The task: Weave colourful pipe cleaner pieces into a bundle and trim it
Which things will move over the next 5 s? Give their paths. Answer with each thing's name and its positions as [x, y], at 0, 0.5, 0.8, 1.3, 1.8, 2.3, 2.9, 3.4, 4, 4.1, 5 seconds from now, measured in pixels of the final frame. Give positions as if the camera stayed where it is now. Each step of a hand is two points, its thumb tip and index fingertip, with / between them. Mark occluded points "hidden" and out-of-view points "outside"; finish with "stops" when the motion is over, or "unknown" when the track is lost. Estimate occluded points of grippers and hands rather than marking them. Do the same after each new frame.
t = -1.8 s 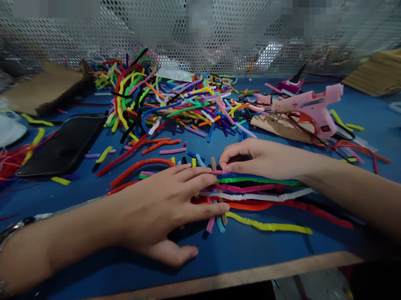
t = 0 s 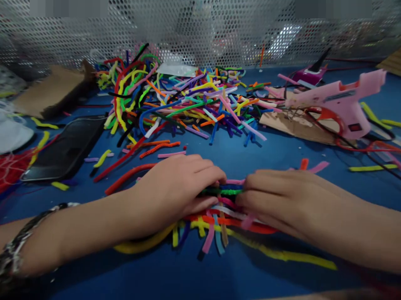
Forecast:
short pink pipe cleaner piece: [249, 221] [255, 212] [242, 169] [238, 171] [228, 167] [225, 139] [233, 178] [243, 176] [239, 174] [236, 184] [233, 185]
left hand: [218, 198]/[219, 186] [218, 199]/[220, 189] [217, 198]/[219, 194] [218, 200]/[220, 179] [217, 197]/[219, 178] [216, 197]/[219, 179] [215, 196]/[215, 172] [222, 188]/[224, 189] [227, 186]/[223, 185] [229, 186]/[223, 185] [227, 184]/[222, 181]
right hand: [245, 206]/[245, 214] [248, 196]/[247, 207] [246, 166]/[231, 168] [240, 167]/[236, 173] [228, 163]/[229, 174] [224, 154]/[223, 161] [234, 175]/[238, 182] [244, 172]/[246, 183] [246, 176]/[239, 184] [239, 177]/[235, 186] [234, 180]/[227, 196]

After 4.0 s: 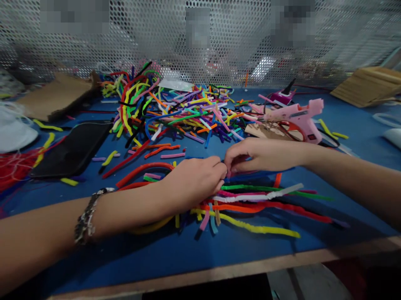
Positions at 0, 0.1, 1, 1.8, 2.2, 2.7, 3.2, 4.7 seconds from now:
short pink pipe cleaner piece: [229, 170] [227, 177] [224, 178] [229, 166] [224, 171] [218, 175] stops
left hand: [220, 180]/[217, 179] [221, 179]/[216, 180] [219, 177]/[216, 175] [210, 186]/[226, 178] [213, 186]/[220, 181] [212, 186]/[220, 177] [200, 230]/[215, 200] [200, 229]/[223, 188]
right hand: [234, 171]/[229, 178] [229, 171]/[226, 179] [225, 173]/[220, 187] [238, 183]/[233, 181] [236, 184]/[232, 187] [230, 186]/[227, 190] [233, 192]/[225, 197] [235, 186]/[230, 191]

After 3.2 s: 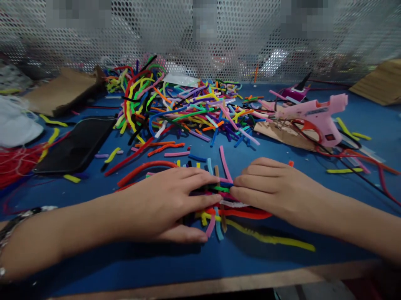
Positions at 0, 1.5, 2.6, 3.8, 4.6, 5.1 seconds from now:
left hand: [205, 238]/[222, 205] [204, 235]/[230, 192] [204, 237]/[229, 191] [200, 237]/[221, 207] stops
right hand: [243, 199]/[233, 201] [244, 191]/[238, 195] [263, 189]/[245, 201] unknown

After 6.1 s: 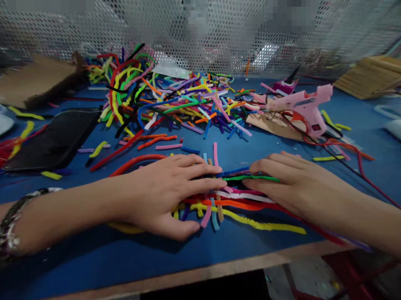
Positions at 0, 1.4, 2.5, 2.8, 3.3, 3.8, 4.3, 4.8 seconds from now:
left hand: [197, 225]/[227, 189] [195, 224]/[226, 192] [196, 225]/[225, 191] [196, 225]/[226, 191] [194, 225]/[223, 193] [194, 226]/[223, 194] [192, 227]/[227, 202] [191, 229]/[225, 205]
right hand: [259, 185]/[245, 188] [245, 182]/[234, 188] [243, 185]/[231, 185] [254, 188]/[241, 195] [253, 192]/[243, 197] [242, 203]/[241, 213] [240, 190]/[232, 197] [235, 195]/[227, 198]

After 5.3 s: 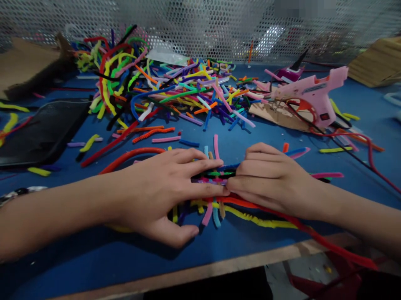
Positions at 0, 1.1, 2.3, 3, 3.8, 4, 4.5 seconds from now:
short pink pipe cleaner piece: [218, 163] [218, 163] [221, 174] stops
left hand: [194, 226]/[226, 196] [195, 226]/[230, 187] [197, 223]/[222, 194] [199, 223]/[234, 191] stops
right hand: [234, 188]/[227, 189] [245, 193]/[232, 192] [250, 213]/[234, 212] [251, 197]/[249, 203] [284, 201]/[256, 210] [269, 221]/[246, 223] [264, 197]/[245, 198]

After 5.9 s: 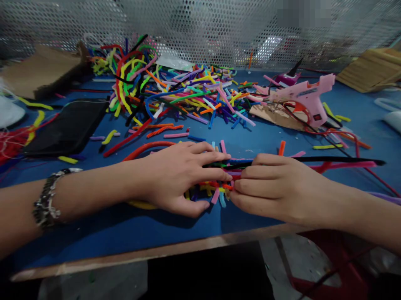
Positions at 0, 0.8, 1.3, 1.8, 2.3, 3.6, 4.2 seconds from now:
short pink pipe cleaner piece: [227, 165] [227, 165] [227, 165] [227, 165] [227, 165] [231, 173] [229, 174]
left hand: [207, 205]/[231, 182] [207, 208]/[236, 187] [206, 209]/[235, 186] [213, 205]/[235, 185] [211, 210]/[235, 185] [226, 200]/[224, 201] [222, 198]/[225, 198]
right hand: [244, 201]/[232, 202] [255, 201]/[247, 201] [263, 223]/[256, 241] [247, 213]/[249, 223] [243, 211]/[249, 218] [247, 206]/[238, 202] [244, 216]/[228, 217]

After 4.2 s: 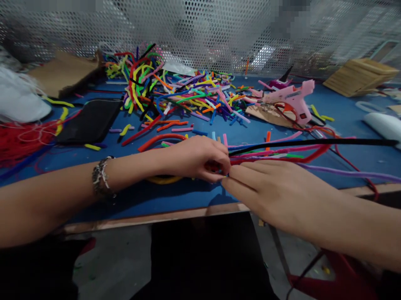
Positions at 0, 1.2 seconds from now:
left hand: [222, 177]/[224, 178] [219, 174]/[226, 165]
right hand: [238, 183]/[226, 189] [238, 169]/[238, 176]

